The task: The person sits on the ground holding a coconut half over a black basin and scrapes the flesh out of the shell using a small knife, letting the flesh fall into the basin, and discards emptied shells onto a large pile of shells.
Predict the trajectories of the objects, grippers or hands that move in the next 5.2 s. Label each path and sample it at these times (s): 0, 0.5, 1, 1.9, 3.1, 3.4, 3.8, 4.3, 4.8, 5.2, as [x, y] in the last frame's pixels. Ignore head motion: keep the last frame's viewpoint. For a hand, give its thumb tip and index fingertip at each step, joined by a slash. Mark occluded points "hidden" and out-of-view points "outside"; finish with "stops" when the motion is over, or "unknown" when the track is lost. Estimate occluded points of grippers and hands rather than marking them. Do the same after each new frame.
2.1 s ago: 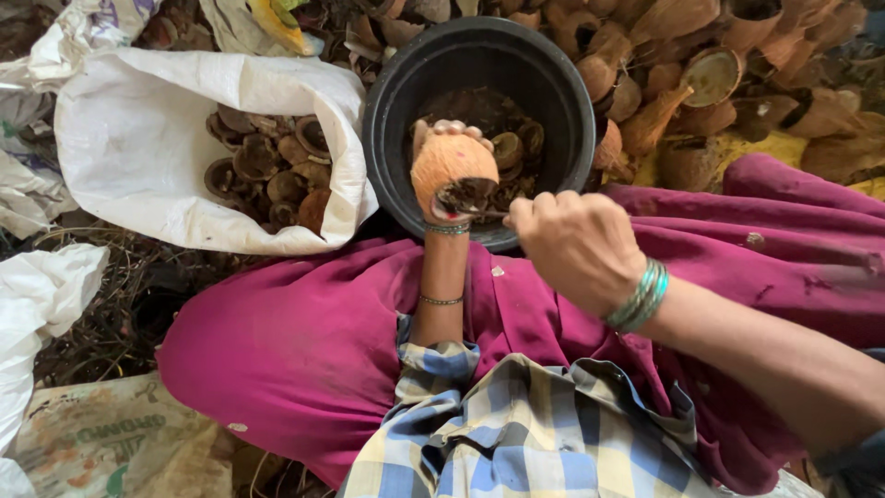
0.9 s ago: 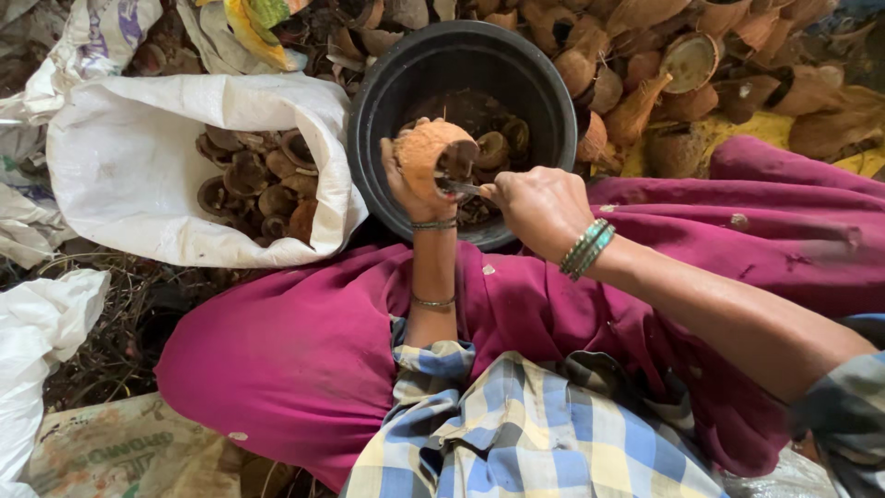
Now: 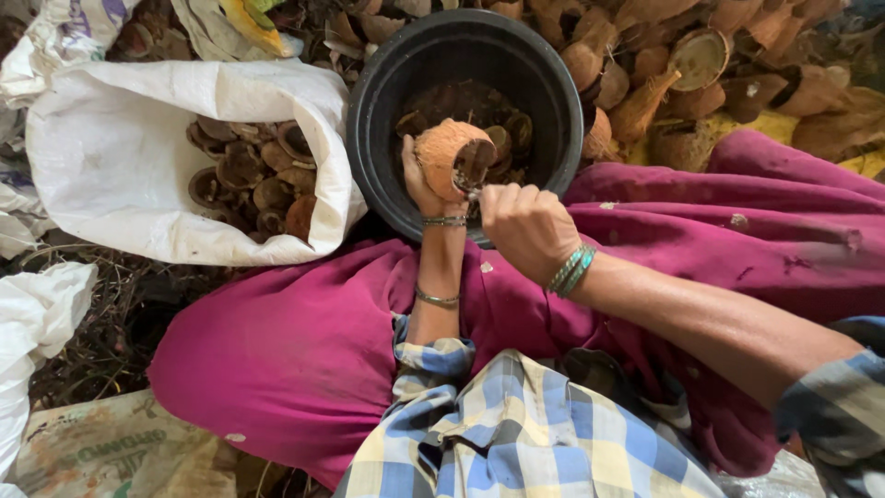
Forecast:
brown coconut half: [455, 160] [451, 162] [437, 158] [437, 169] [433, 159] [442, 164] [457, 177] [450, 163] [444, 159] [439, 167]
small metal knife: [474, 196] [487, 193] [479, 187] [471, 207] [471, 176] [480, 200] [477, 215] [477, 189] [482, 179] [472, 204]
left hand: [396, 123]/[437, 108] [374, 129]/[414, 117] [358, 130]/[399, 110] [403, 125]/[419, 108] [368, 122]/[400, 102] [388, 116]/[409, 104] [414, 110]/[436, 127] [399, 117]/[424, 117] [385, 117]/[422, 97] [399, 112]/[421, 113]
right hand: [505, 199]/[514, 204] [483, 189]/[504, 200] [469, 176]/[490, 207] [509, 218]/[515, 218] [487, 180]/[507, 201] [517, 208]/[524, 210] [513, 228]/[523, 233] [501, 201]/[506, 210] [489, 172]/[501, 189] [512, 204]/[518, 209]

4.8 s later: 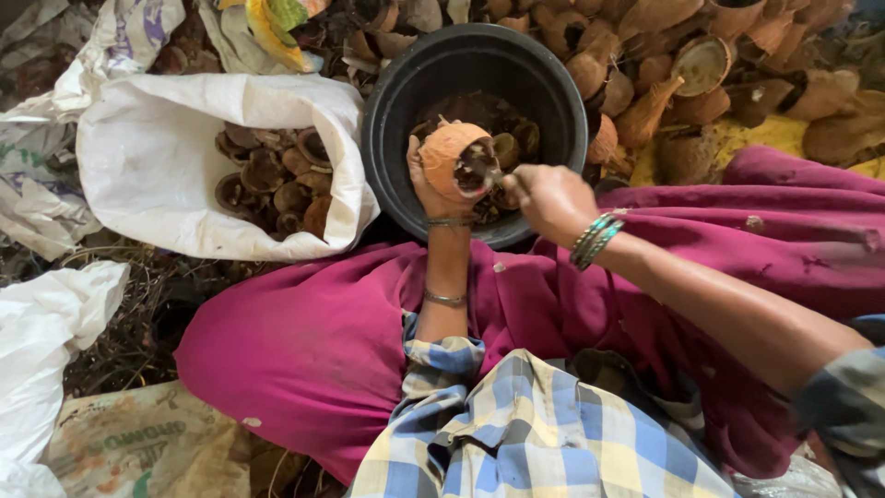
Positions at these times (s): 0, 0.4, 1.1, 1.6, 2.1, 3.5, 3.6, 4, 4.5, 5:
brown coconut half: [458, 160] [453, 167] [459, 163] [457, 161] [461, 154] [455, 159] [454, 158] [450, 156] [454, 141] [446, 170]
small metal knife: [495, 180] [485, 203] [479, 189] [492, 184] [494, 175] [489, 179] [490, 180] [492, 186] [501, 166] [478, 206]
left hand: [400, 121]/[437, 101] [414, 114]/[435, 113] [415, 120]/[445, 98] [392, 130]/[424, 117] [406, 113]/[427, 108] [396, 139]/[434, 104] [387, 141]/[425, 113] [363, 133]/[403, 124] [388, 114]/[413, 92] [407, 118]/[439, 110]
right hand: [502, 173]/[514, 190] [525, 202]/[531, 207] [508, 198]/[508, 199] [489, 180]/[502, 201] [528, 187]/[520, 179] [510, 188]/[504, 183] [504, 188]/[505, 186] [484, 175]/[501, 193] [532, 190]/[517, 174] [513, 222]/[525, 223]

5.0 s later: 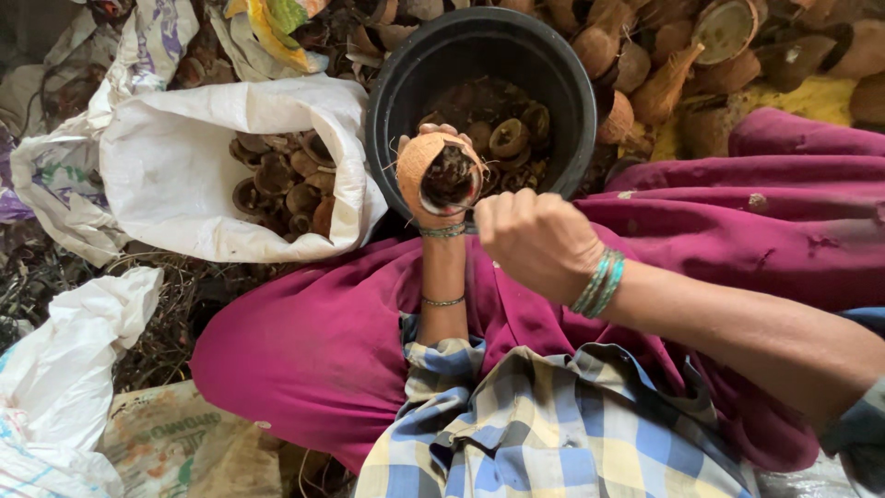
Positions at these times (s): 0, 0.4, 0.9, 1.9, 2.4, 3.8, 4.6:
brown coconut half: [440, 173] [456, 173] [439, 159] [419, 162] [448, 159] [448, 163] [432, 179]
small metal knife: [470, 208] [466, 196] [475, 181] [509, 151] [473, 170] [513, 166] [485, 194]
left hand: [401, 124]/[428, 115] [421, 132]/[441, 104] [374, 141]/[395, 135] [370, 130]/[396, 100] [402, 124]/[435, 96] [397, 126]/[413, 132] [383, 133]/[399, 131]
right hand: [505, 221]/[517, 222] [494, 212]/[503, 214] [478, 179]/[487, 184] [556, 151]/[562, 156] [506, 177]/[514, 183] [543, 171]/[547, 172] [534, 196]/[571, 218]

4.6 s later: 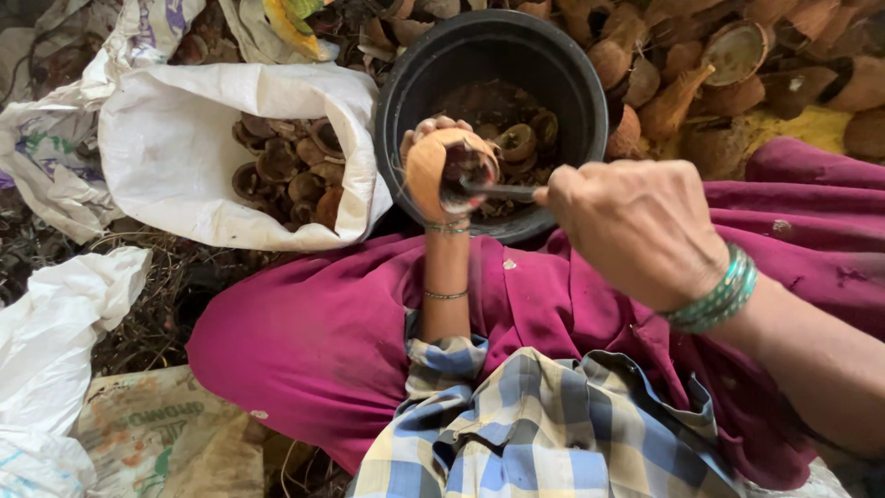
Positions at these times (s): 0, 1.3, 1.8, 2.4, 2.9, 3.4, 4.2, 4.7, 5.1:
brown coconut half: [451, 173] [463, 165] [474, 183] [484, 183] [461, 167] [476, 184] [476, 170] [470, 172] [485, 181]
small metal knife: [509, 191] [498, 177] [514, 201] [500, 209] [494, 187] [510, 208] [503, 199] [506, 186] [507, 211]
left hand: [404, 123]/[422, 121] [414, 120]/[430, 129] [459, 105]/[457, 131] [460, 115]/[468, 137] [418, 112]/[437, 116] [461, 105]/[459, 133] [424, 114]/[446, 128] [435, 99]/[442, 118] [462, 107]/[469, 135]
right hand: [559, 196]/[594, 220] [521, 180]/[531, 188] [544, 207]/[567, 211] [535, 215]/[547, 220] [508, 191]/[531, 198] [545, 210]/[560, 211] [530, 208]/[538, 214] [537, 188]/[555, 197] [548, 212]/[562, 219]

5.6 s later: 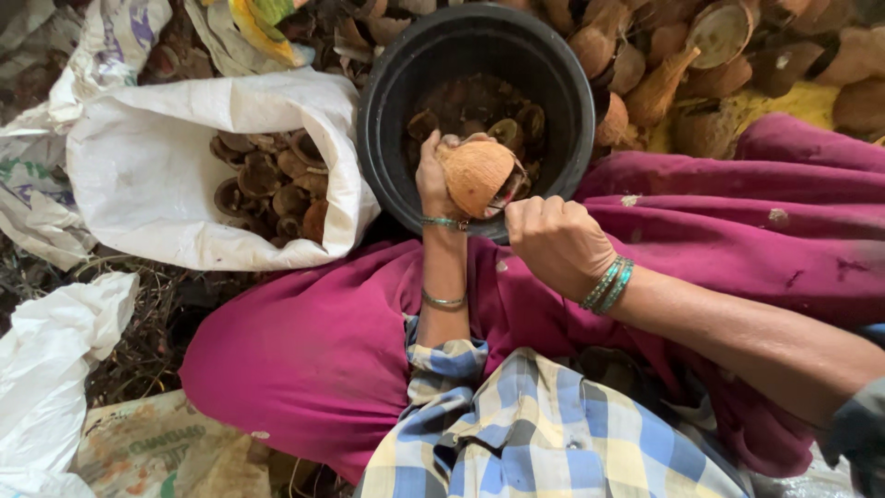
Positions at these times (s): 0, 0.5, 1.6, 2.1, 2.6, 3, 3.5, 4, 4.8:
brown coconut half: [480, 177] [464, 174] [464, 172] [473, 182] [466, 172] [457, 165] [468, 191] [472, 184] [464, 181]
small metal knife: [502, 206] [509, 174] [499, 198] [498, 210] [499, 213] [509, 168] [506, 213] [500, 215] [505, 207]
left hand: [434, 114]/[455, 129] [421, 116]/[441, 126] [417, 122]/[459, 109] [427, 106]/[450, 129] [411, 115]/[440, 127] [407, 121]/[439, 112] [428, 115]/[443, 149] [422, 111]/[447, 136] [415, 110]/[436, 136]
right hand: [530, 219]/[540, 223] [536, 177]/[559, 185] [524, 207]/[534, 209] [539, 205]/[560, 222] [525, 216]/[532, 218] [538, 169]/[547, 176] [534, 214]/[556, 225] [531, 227]/[540, 229] [548, 200]/[550, 205]

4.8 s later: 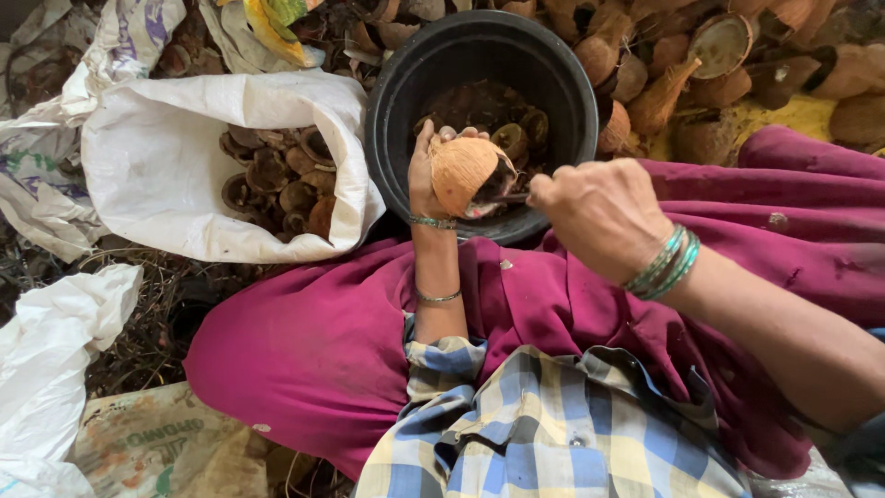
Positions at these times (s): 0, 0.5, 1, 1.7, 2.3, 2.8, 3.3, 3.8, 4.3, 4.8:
brown coconut half: [472, 176] [481, 175] [465, 165] [471, 149] [481, 152] [507, 144] [575, 146] [546, 150] [497, 143] [540, 164]
small metal knife: [512, 199] [508, 215] [501, 182] [549, 104] [512, 111] [579, 81] [577, 65] [589, 87] [570, 143] [585, 191]
left hand: [425, 105]/[445, 130] [427, 108]/[459, 130] [384, 145]/[422, 147] [419, 128]/[439, 141] [385, 126]/[426, 127] [434, 116]/[480, 92] [482, 118]/[536, 99] [481, 127]/[518, 88] [443, 115]/[473, 103] [510, 116]/[533, 125]
right hand: [554, 193]/[556, 198] [533, 224]/[543, 223] [522, 185]/[527, 191] [567, 113]/[569, 108] [533, 121]/[532, 116] [610, 126]/[608, 99] [611, 119]/[603, 95] [592, 135]/[590, 132] [666, 153]/[632, 125] [618, 183]/[636, 182]

